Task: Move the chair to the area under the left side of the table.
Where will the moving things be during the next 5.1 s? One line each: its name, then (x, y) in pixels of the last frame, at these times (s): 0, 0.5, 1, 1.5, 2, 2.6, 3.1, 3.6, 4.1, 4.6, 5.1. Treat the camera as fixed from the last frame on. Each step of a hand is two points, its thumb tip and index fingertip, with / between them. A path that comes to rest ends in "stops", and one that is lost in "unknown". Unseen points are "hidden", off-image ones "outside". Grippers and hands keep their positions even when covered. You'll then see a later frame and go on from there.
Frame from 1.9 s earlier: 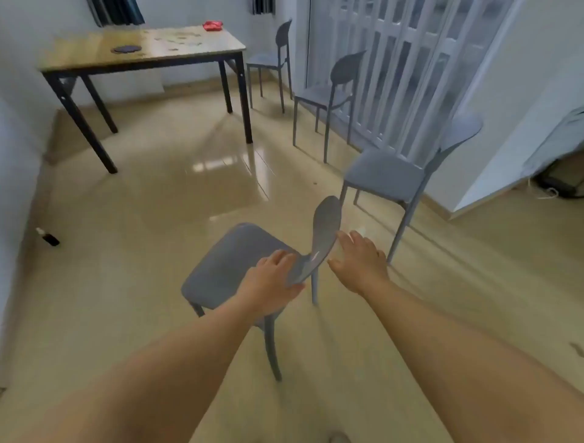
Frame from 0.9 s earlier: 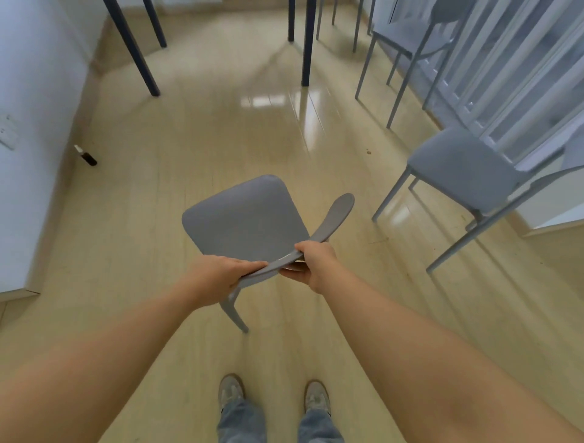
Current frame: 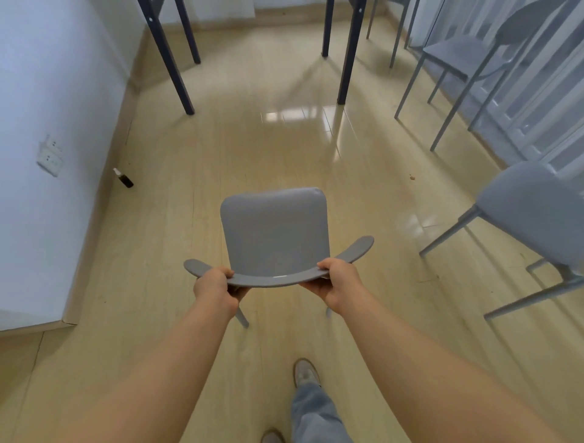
gray plastic chair: (277, 247) (258, 190) (204, 129) (207, 84) (200, 54) (182, 61) (176, 67) (185, 87) (193, 120) (191, 120) (182, 88)
left hand: (236, 275)/(231, 270) (218, 217)/(214, 214) (177, 144)/(171, 142) (177, 66)/(177, 65) (168, 39)/(164, 33) (159, 80)/(154, 77) (157, 85)/(152, 83) (157, 117)/(148, 116) (158, 162)/(157, 175) (157, 166)/(156, 176) (159, 123)/(154, 124)
right hand: (316, 268)/(315, 260) (288, 206)/(285, 201) (240, 139)/(237, 137) (234, 64)/(233, 59) (220, 34)/(220, 29) (213, 77)/(217, 76) (210, 83)/(214, 82) (211, 112)/(218, 112) (213, 165)/(223, 170) (210, 170)/(215, 169) (209, 122)/(212, 118)

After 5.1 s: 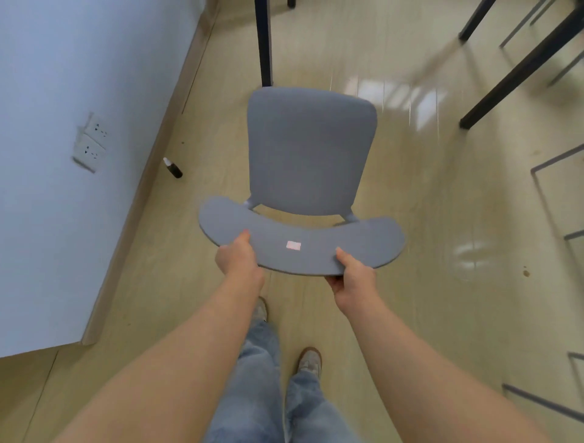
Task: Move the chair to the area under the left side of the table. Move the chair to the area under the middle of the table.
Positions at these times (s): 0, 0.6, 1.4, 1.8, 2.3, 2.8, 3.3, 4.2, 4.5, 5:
gray plastic chair: (305, 187) (309, 140) (319, 100) (327, 78) (329, 33) (330, 37) stops
left hand: (251, 232)/(242, 229) (270, 131)/(268, 126) (296, 20)/(294, 10) outside outside outside outside (445, 113)/(457, 106) (458, 191)/(475, 187) outside
right hand: (331, 250)/(337, 245) (349, 142)/(347, 138) (371, 30)/(374, 25) outside outside outside outside (490, 128)/(477, 128) (507, 210)/(503, 209) outside

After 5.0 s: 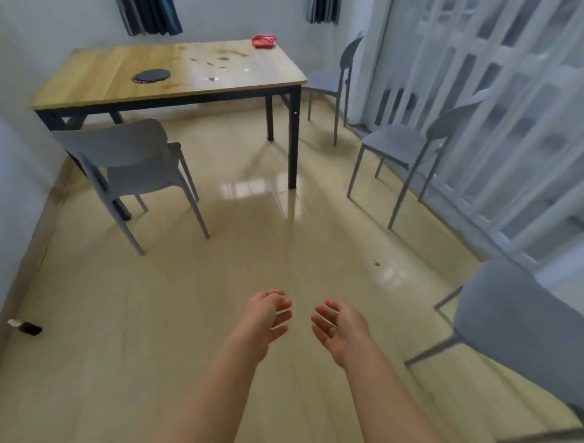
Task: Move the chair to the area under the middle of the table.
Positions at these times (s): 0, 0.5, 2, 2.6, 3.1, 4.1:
gray plastic chair: (525, 329) (525, 329) (475, 320) (437, 330) (421, 324) (328, 281)
left hand: (283, 303)/(289, 295) outside outside outside outside/(552, 377) (388, 286)/(366, 278)
right hand: (326, 305)/(320, 305) outside outside outside outside (444, 263)/(427, 256)

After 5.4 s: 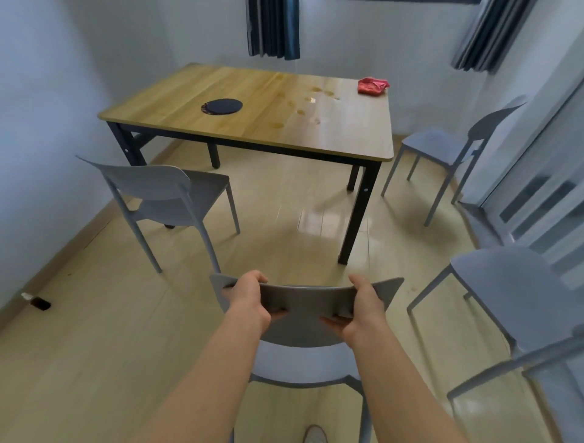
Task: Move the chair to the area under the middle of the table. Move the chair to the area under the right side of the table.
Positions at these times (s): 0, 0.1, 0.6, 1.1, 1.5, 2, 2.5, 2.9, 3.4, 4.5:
gray plastic chair: (303, 347) (309, 318) (303, 250) (283, 198) (281, 199) (279, 179) (284, 164) (286, 169) (281, 174) (344, 154)
left hand: (269, 279)/(257, 277) (270, 264)/(261, 262) (271, 229)/(267, 224) (253, 234)/(246, 226) (259, 236)/(257, 237) (252, 210)/(250, 208) (263, 186)/(259, 186) (270, 189)/(264, 188) (260, 189)/(261, 188) (489, 126)/(487, 129)
right hand: (343, 273)/(352, 287) (343, 255)/(349, 269) (334, 226)/(338, 228) (316, 243)/(322, 238) (315, 241)/(319, 242) (303, 214)/(308, 214) (312, 194)/(317, 195) (320, 193)/(321, 196) (308, 194)/(310, 200) (525, 137)/(511, 142)

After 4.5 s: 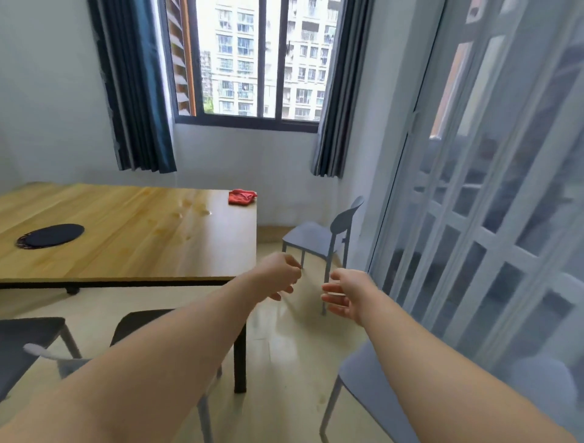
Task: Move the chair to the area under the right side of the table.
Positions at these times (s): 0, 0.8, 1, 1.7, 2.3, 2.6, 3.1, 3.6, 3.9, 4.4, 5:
gray plastic chair: (319, 240) (319, 240) (319, 240) (319, 240) (319, 240) (323, 233) (320, 235) (307, 241) (305, 242) (294, 237) (282, 231)
left hand: (300, 267)/(303, 266) (295, 199)/(299, 202) (302, 205)/(303, 208) (313, 204)/(317, 205) (342, 201)/(343, 203) (354, 210)/(352, 209) (346, 210)/(352, 210) (316, 210)/(319, 211) (312, 205)/(308, 212) (294, 206)/(287, 209) (288, 200)/(281, 203)
right hand: (333, 273)/(326, 276) (319, 200)/(315, 205) (322, 205)/(319, 208) (332, 201)/(330, 206) (356, 199)/(354, 202) (367, 206)/(366, 207) (361, 206)/(360, 210) (343, 205)/(341, 209) (337, 210)/(334, 213) (317, 204)/(317, 203) (307, 198)/(307, 199)

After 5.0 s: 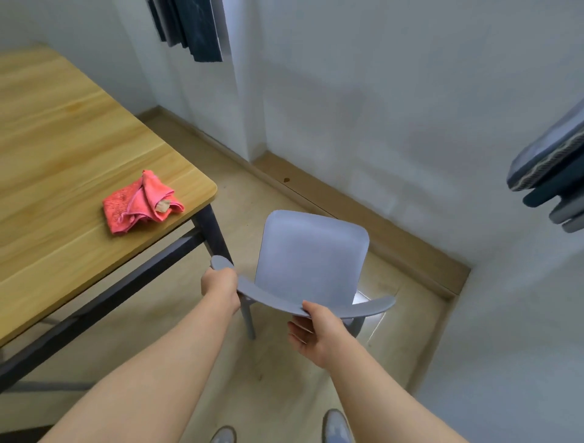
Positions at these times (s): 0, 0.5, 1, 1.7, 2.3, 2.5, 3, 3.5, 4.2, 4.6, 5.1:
gray plastic chair: (308, 269) (306, 258) (292, 227) (288, 203) (278, 184) (272, 184) (249, 166) (198, 140) (172, 135) (162, 129) (160, 120)
left hand: (235, 277)/(225, 269) (271, 286)/(255, 277) (264, 216)/(238, 216) (265, 127)/(253, 141) (242, 97)/(237, 116) (229, 103)/(220, 118) (209, 88)/(203, 88) (187, 109)/(181, 106) (153, 100)/(143, 108) (143, 91)/(135, 98) (135, 83)/(130, 88)
right hand: (298, 306)/(296, 309) (342, 281)/(342, 286) (327, 198)/(328, 203) (306, 110)/(308, 129) (282, 93)/(282, 98) (267, 85)/(269, 91) (237, 71)/(241, 72) (218, 83)/(213, 80) (186, 75)/(181, 72) (174, 71)/(169, 71) (174, 71)/(171, 71)

